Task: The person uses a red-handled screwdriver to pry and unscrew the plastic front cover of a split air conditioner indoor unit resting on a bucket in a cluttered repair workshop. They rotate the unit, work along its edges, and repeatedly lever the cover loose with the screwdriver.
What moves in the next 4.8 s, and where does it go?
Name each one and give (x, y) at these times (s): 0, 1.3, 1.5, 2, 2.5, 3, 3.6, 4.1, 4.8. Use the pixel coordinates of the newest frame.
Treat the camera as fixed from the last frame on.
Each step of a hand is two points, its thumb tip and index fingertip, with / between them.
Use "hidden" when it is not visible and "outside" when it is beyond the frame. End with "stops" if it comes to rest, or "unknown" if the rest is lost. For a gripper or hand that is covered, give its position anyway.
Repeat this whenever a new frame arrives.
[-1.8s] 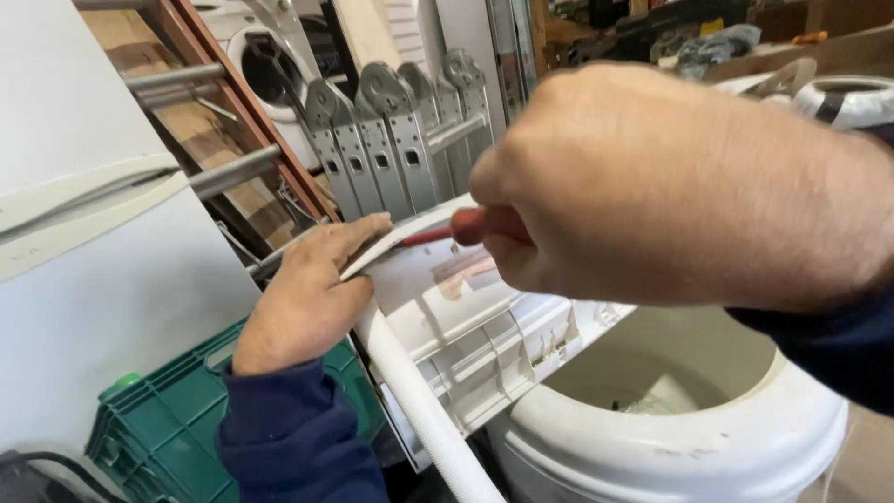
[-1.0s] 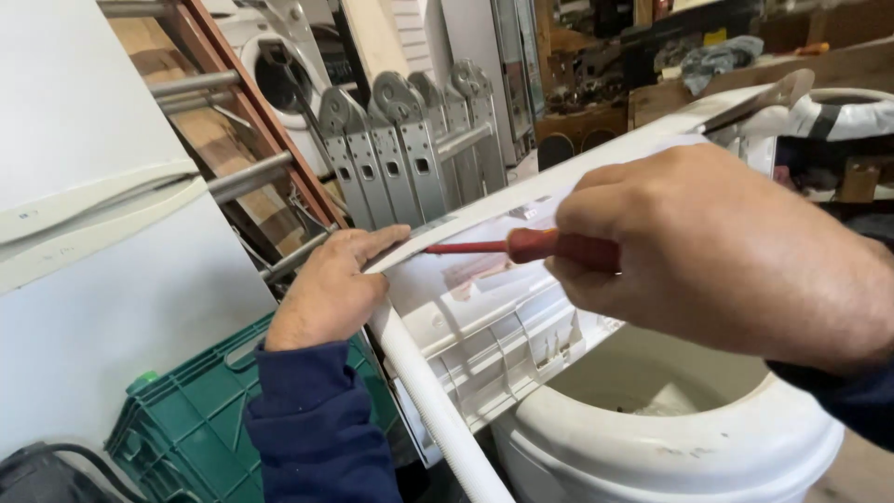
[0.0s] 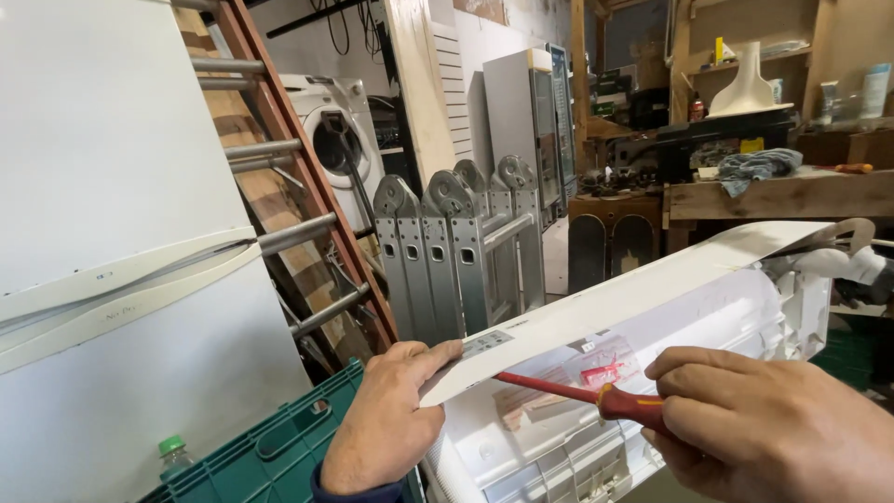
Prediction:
red and orange screwdriver: (615, 402) (569, 338) (557, 340) (539, 323) (557, 331) (538, 363) (562, 379) (516, 345) (482, 290)
white split air conditioner indoor unit: (622, 349) (572, 360) (564, 378) (536, 391) (551, 396) (578, 333) (578, 345) (547, 338) (581, 352)
left hand: (426, 413)/(457, 344) (435, 399)/(456, 333) (438, 391)/(460, 330) (452, 298)/(452, 310) (467, 325)/(472, 316) (453, 342)/(471, 333) (440, 332)/(466, 320) (428, 323)/(439, 328) (432, 298)/(449, 288)
right hand: (659, 437)/(676, 421) (621, 358)/(646, 350) (608, 356)/(631, 346) (608, 266)/(560, 303) (616, 342)/(646, 338) (589, 406)/(622, 399) (598, 415)/(626, 403) (564, 399)/(600, 405) (514, 341)/(558, 327)

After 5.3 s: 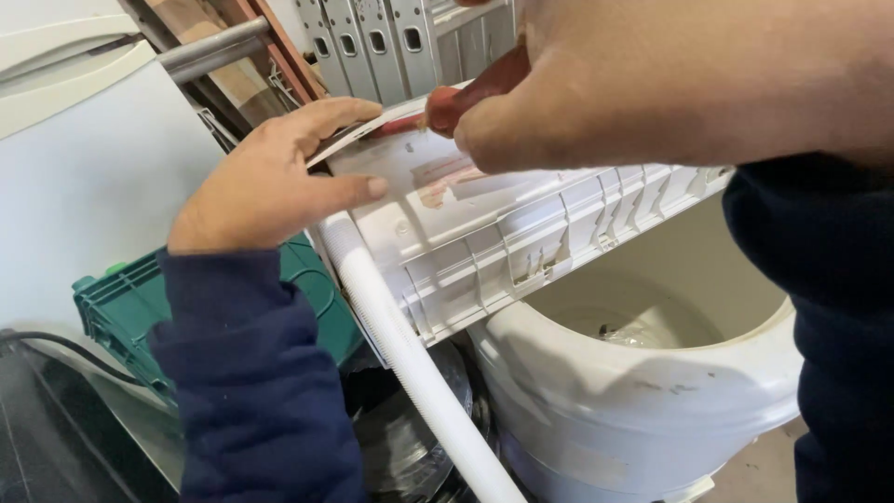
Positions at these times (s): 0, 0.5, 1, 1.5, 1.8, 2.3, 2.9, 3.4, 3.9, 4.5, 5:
red and orange screwdriver: (447, 110) (440, 221) (325, 162) (212, 105) (326, 95) (336, 70) (278, 61) (320, 98) (342, 131) (355, 170) (553, 263)
white split air conditioner indoor unit: (524, 196) (586, 148) (599, 113) (585, 144) (574, 147) (574, 142) (578, 140) (586, 131) (585, 126) (598, 123) (651, 37)
left hand: (385, 181)/(394, 124) (310, 172)/(340, 127) (349, 183)/(345, 145) (416, 197)/(377, 167) (352, 204)/(362, 177) (351, 199)/(351, 175) (336, 208)/(333, 181) (302, 37)/(297, 6) (351, 75)/(344, 63) (377, 98)/(363, 95) (391, 72)/(367, 81)
right hand: (471, 124)/(525, 102) (401, 212)/(421, 129) (280, 188)/(282, 118) (227, 162)/(263, 119) (305, 129)/(315, 82) (311, 110)/(322, 79) (257, 71)/(264, 77) (289, 143)/(308, 108) (308, 165)/(313, 122) (325, 191)/(311, 147) (442, 246)/(439, 213)

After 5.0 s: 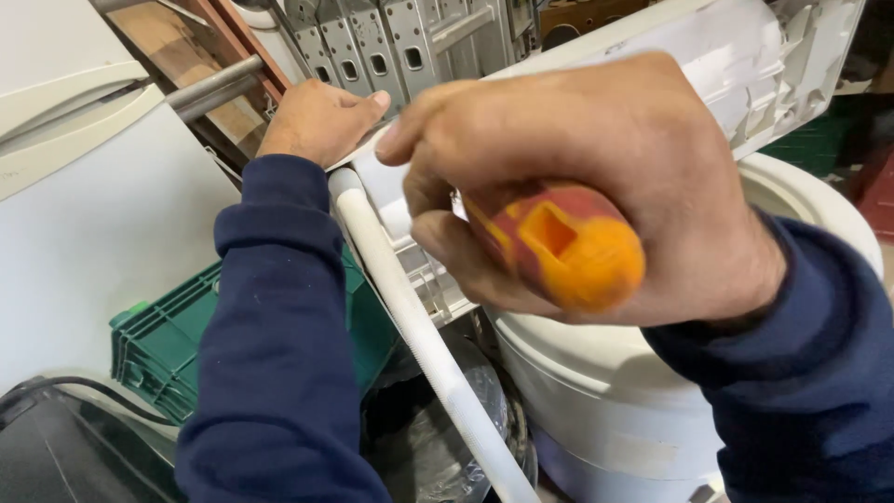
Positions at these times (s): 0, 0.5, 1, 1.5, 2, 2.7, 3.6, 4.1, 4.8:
red and orange screwdriver: (538, 235) (539, 199) (534, 186) (544, 138) (430, 311) (500, 131) (505, 133) (503, 122) (469, 122)
white split air conditioner indoor unit: (629, 42) (575, 155) (573, 149) (528, 187) (567, 165) (589, 143) (573, 133) (574, 142) (556, 139)
left hand: (386, 98)/(365, 109) (381, 94)/(358, 121) (386, 97)/(374, 116) (390, 98)/(377, 119) (389, 95)/(385, 122) (368, 83)/(371, 112) (365, 143)/(389, 138) (368, 151)/(392, 150) (376, 150)/(392, 158)
right hand: (432, 231)/(423, 193) (543, 223)/(587, 192) (544, 204)/(592, 177) (588, 116)/(599, 97) (395, 278)/(429, 299) (453, 150)/(474, 132) (454, 148)/(474, 136) (461, 143)/(479, 135) (442, 148)/(454, 119)

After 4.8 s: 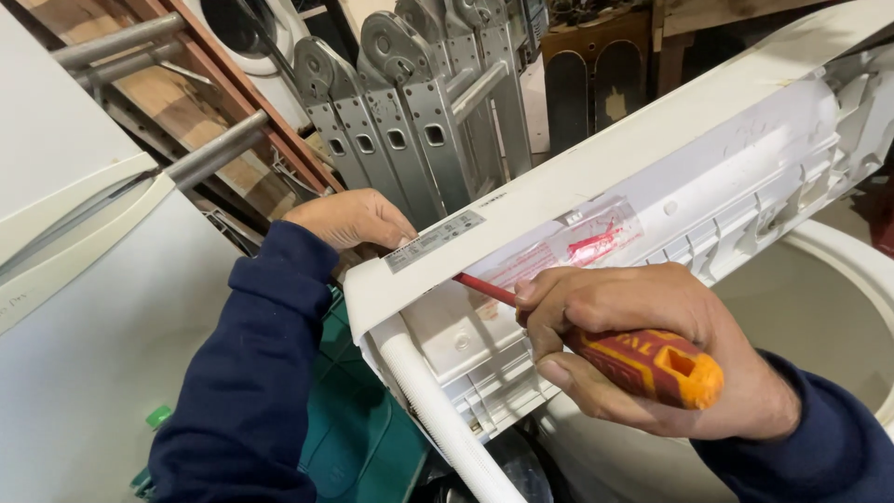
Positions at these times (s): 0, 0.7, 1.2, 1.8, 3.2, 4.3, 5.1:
red and orange screwdriver: (590, 341) (533, 309) (557, 321) (601, 283) (306, 185) (693, 325) (551, 394)
white split air conditioner indoor unit: (615, 231) (605, 237) (590, 235) (597, 225) hidden (597, 200) (552, 267)
left hand: (401, 243)/(418, 245) (405, 233)/(417, 236) (403, 231)/(414, 237) (406, 228)/(416, 231) (410, 252)/(420, 262) (381, 195)/(393, 195) (427, 257)/(435, 259)
right hand: (548, 369)/(569, 336) (569, 379)/(561, 315) (619, 345)/(597, 324) (680, 316)/(736, 275) (491, 350)/(448, 304) (696, 330)/(632, 267) (555, 433)/(569, 432)

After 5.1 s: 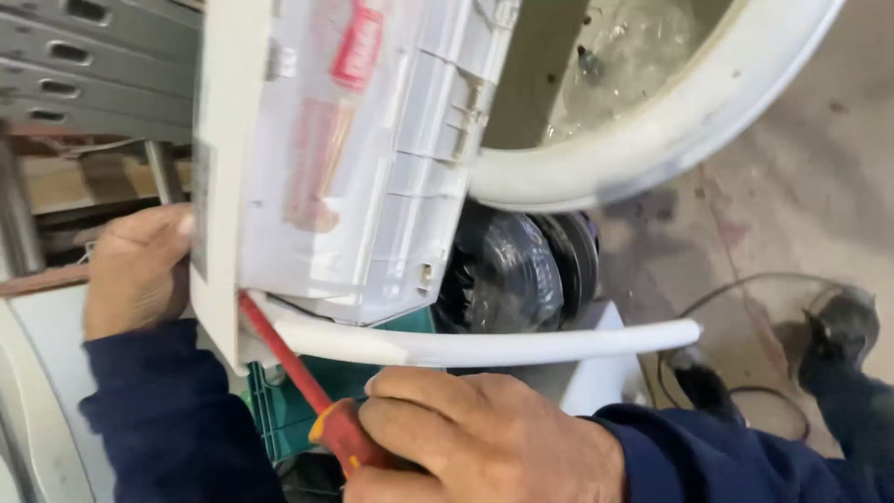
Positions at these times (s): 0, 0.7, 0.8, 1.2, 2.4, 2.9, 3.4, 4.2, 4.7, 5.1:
red and orange screwdriver: (339, 426) (286, 341) (291, 338) (318, 384) (571, 410) (611, 233) (564, 87) (502, 105) (563, 195) (605, 84)
white split air conditioner indoor unit: (356, 84) (370, 48) (365, 36) (335, 32) outside outside outside outside outside outside
left hand: (195, 221)/(212, 210) (208, 177)/(227, 167) (208, 180)/(227, 170) (182, 211)/(195, 190) (185, 181)/(212, 171) (247, 127)/(258, 121) (163, 158)/(168, 162) (191, 199)/(203, 204) (165, 171)/(181, 188) (198, 39)/(200, 25)
right hand: (372, 476)/(380, 475) (328, 370)/(331, 383) (317, 374)/(334, 385) (376, 432)/(356, 402) (643, 438)/(612, 425) (602, 296)/(614, 285) (575, 93)/(566, 98) (531, 115)/(519, 120) (601, 199)/(590, 190) (645, 103)/(608, 78)

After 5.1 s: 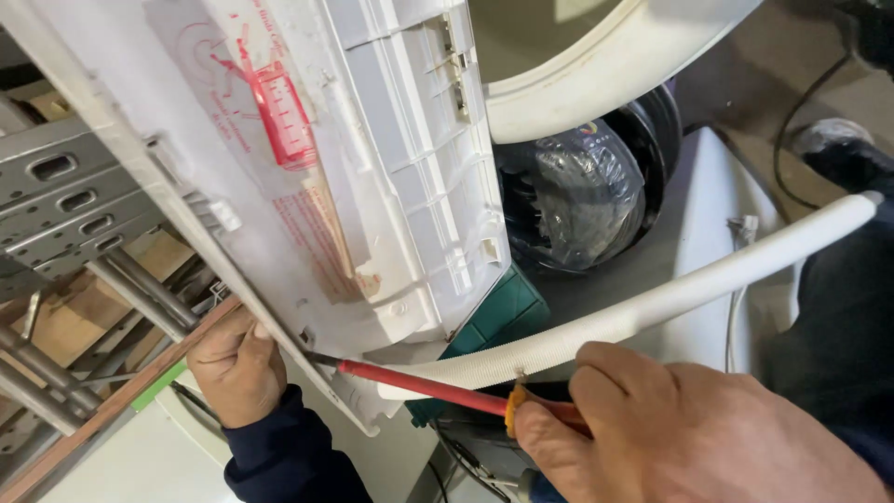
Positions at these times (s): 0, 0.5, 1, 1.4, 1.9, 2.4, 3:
red and orange screwdriver: (520, 411) (312, 319) (259, 298) (258, 306) (236, 316) (209, 347) (157, 445)
white split air conditioner indoor unit: (307, 119) (380, 70) (361, 79) (269, 102) (249, 65) (268, 40) (321, 91)
left hand: (260, 325)/(262, 308) (306, 247)/(311, 232) (313, 240)/(322, 226) (280, 313)/(272, 250) (316, 312)/(246, 257) (329, 336)/(258, 269) (306, 373)/(254, 308)
right hand: (554, 446)/(534, 389) (425, 386)/(389, 295) (282, 338)/(302, 304) (248, 347)/(301, 316) (221, 354)/(273, 319) (190, 460)/(213, 291) (266, 460)/(87, 500)

